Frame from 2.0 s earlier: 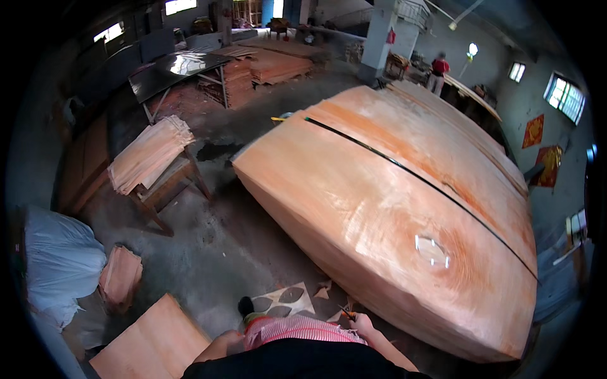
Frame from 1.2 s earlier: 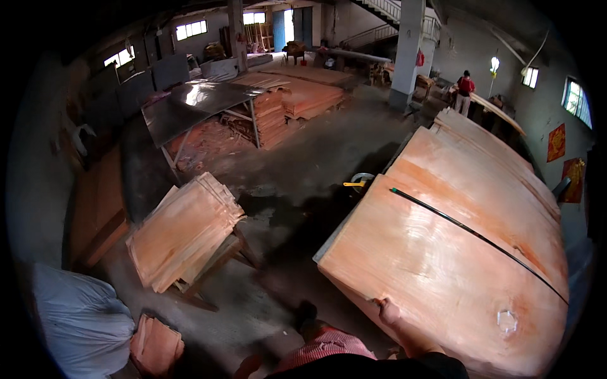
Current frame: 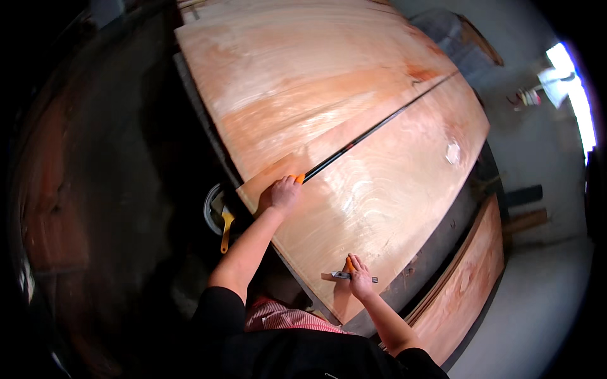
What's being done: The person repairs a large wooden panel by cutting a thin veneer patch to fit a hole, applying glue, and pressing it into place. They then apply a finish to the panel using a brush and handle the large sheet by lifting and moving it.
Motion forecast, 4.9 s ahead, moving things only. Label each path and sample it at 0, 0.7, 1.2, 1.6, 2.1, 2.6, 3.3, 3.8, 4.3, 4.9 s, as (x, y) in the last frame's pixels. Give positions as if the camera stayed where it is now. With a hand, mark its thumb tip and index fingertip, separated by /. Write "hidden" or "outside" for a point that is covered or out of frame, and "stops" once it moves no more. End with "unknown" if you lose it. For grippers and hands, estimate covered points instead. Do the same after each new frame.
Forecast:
long black rod with green end cap: (368, 134) (382, 198) (347, 220) (299, 295) (327, 328) (357, 358) outside stops
large veneer sheet with patched knot: (375, 185) (372, 198) (402, 209) (422, 226) (438, 221) (455, 250) (463, 316) (460, 312) (455, 313) (466, 305)
slim dark utility knife: (345, 276) (282, 236) (385, 289) (362, 328) (339, 304) (382, 339) outside outside outside outside
left hand: (301, 190)/(301, 176) (282, 312)/(272, 299) (297, 324)/(291, 320) (295, 309)/(291, 308) (314, 324)/(310, 314) (319, 331)/(315, 322) (370, 337)/(362, 335) (367, 315)/(356, 319) (357, 302)/(361, 303) (365, 298)/(366, 300)
right hand: (354, 274)/(350, 259) (257, 232)/(256, 217) (391, 278)/(391, 267) (365, 321)/(366, 314) (331, 308)/(333, 303) (373, 336)/(371, 336) outside outside stops

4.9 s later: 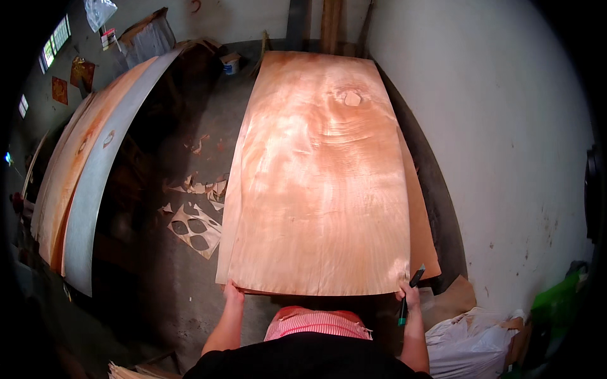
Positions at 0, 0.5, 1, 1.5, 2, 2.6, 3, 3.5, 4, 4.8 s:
long black rod with green end cap: (403, 312) (406, 308) (420, 306) (418, 303) (414, 303) (401, 307) (406, 318) (401, 170) (295, 145) (87, 153)
large veneer sheet with patched knot: (321, 171) (313, 163) (309, 174) (278, 200) (284, 208) (276, 164) stops
slim dark utility knife: (415, 278) (416, 275) (424, 272) (417, 276) (414, 276) hidden hidden hidden (348, 281) (133, 222)
left hand: (230, 278)/(232, 278) (233, 273)/(237, 277) (248, 281)/(253, 283) (248, 289)/(253, 293) (262, 293)/(264, 295) (270, 317)/(266, 320) (267, 320)/(261, 322) (275, 311)/(269, 312) (206, 343)/(205, 344) (133, 350)/(139, 353)
right hand: (401, 282)/(403, 287) (403, 280)/(403, 280) (414, 275)/(416, 275) (409, 282)/(420, 278) (407, 282)/(416, 281) (394, 310)/(399, 313) (404, 338)/(409, 341) (411, 311)/(415, 313) (336, 285)/(341, 288) (129, 233)/(133, 234)

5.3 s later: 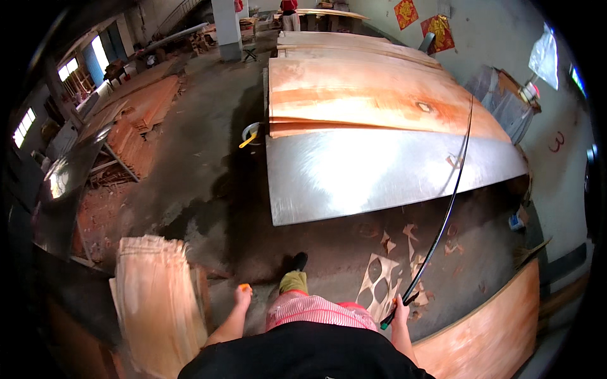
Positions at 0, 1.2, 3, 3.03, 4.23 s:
long black rod with green end cap: (454, 194) (435, 147) (449, 166) (452, 167) (413, 123)
large veneer sheet with open knot hole: (375, 95) (351, 95) (377, 113) (377, 114) (416, 110)
slim dark utility knife: (410, 299) (401, 243) (404, 257) (408, 260) (456, 214)
left hand: (248, 287)/(249, 287) (278, 136)/(274, 126) (297, 224)/(295, 222) (301, 224)/(297, 223) (435, 185)/(434, 187)
right hand: (399, 296)/(394, 301) (388, 242)/(387, 247) (402, 246)/(398, 252) (405, 249)/(401, 254) (458, 216)/(458, 217)

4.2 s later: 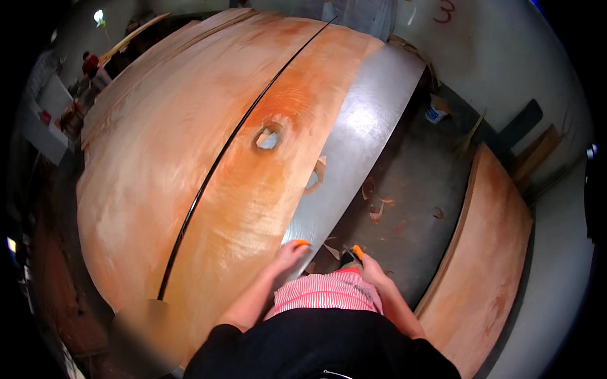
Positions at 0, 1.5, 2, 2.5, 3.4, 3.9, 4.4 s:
large veneer sheet with open knot hole: (213, 161) (253, 131) (143, 257) stops
slim dark utility knife: (354, 257) (357, 123) (388, 145) (301, 186) (162, 177) (191, 274) (182, 292)
left hand: (303, 247)/(304, 244) (273, 243)/(276, 241) (318, 258)/(324, 256) (323, 326)/(326, 322) (275, 366)/(276, 365) outside outside
right hand: (357, 263)/(360, 257) (350, 116)/(352, 122) (381, 149)/(381, 152) (301, 194)/(297, 196) (153, 179)/(152, 179) (192, 281)/(196, 283) (189, 300)/(194, 299)

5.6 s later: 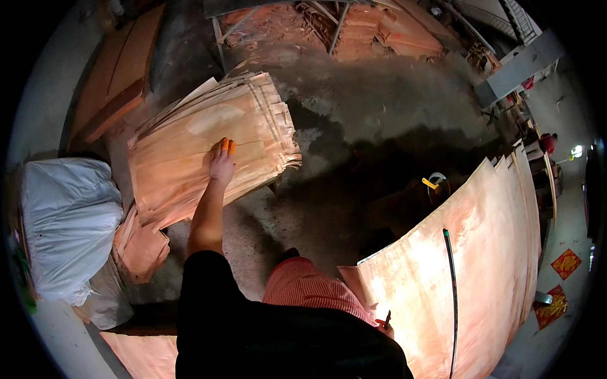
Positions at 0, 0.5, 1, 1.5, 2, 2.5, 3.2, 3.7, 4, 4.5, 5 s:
slim dark utility knife: (387, 320) (387, 316) (372, 328) (339, 376) outside outside outside outside outside outside outside
small veneer piece with leaf-shaped cutout: (211, 137) (202, 134) (195, 76) (400, 219) (471, 330) outside outside outside outside outside outside
left hand: (234, 161)/(232, 143) (217, 139)/(213, 137) (208, 118)/(204, 113) (450, 267)/(448, 256) (472, 350)/(475, 346) outside outside outside outside/(430, 377) outside outside
right hand: (381, 323)/(378, 321) (381, 320)/(378, 318) (366, 331)/(363, 329) (335, 377)/(334, 375) outside outside outside outside outside outside outside

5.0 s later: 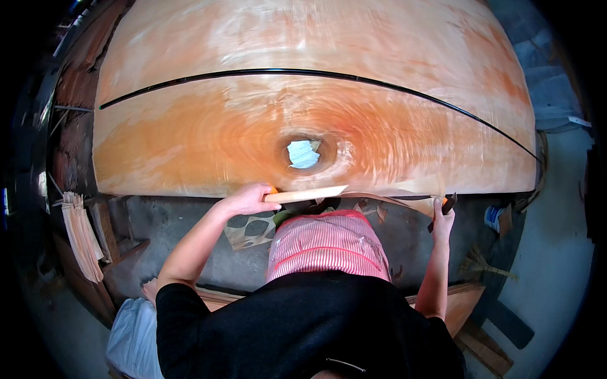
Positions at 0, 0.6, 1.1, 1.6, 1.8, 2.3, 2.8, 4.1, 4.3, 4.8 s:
slim dark utility knife: (447, 207) (445, 210) (478, 223) (492, 222) (471, 211) (446, 161) (353, 173) (285, 165) (284, 167) (297, 178)
small veneer piece with leaf-shaped cutout: (356, 196) (381, 201) (413, 202) (404, 208) (381, 211) (355, 161) (345, 157) (338, 154) (338, 155) (343, 157)
left hand: (277, 211)/(271, 199) (316, 219)/(321, 188) (351, 222)/(354, 206) (328, 229)/(324, 221) (294, 217)/(289, 214) (295, 134)/(292, 131) (291, 158)/(284, 139) (271, 160)/(262, 145) (273, 161)/(267, 145) (281, 160)/(267, 146)
right hand: (438, 199)/(434, 203) (433, 205)/(435, 202) (465, 209)/(468, 198) (482, 211)/(481, 207) (462, 207)/(461, 208) (438, 161)/(439, 165) (352, 177)/(352, 177) (298, 184)/(298, 180) (299, 186)/(297, 180) (313, 194)/(312, 188)

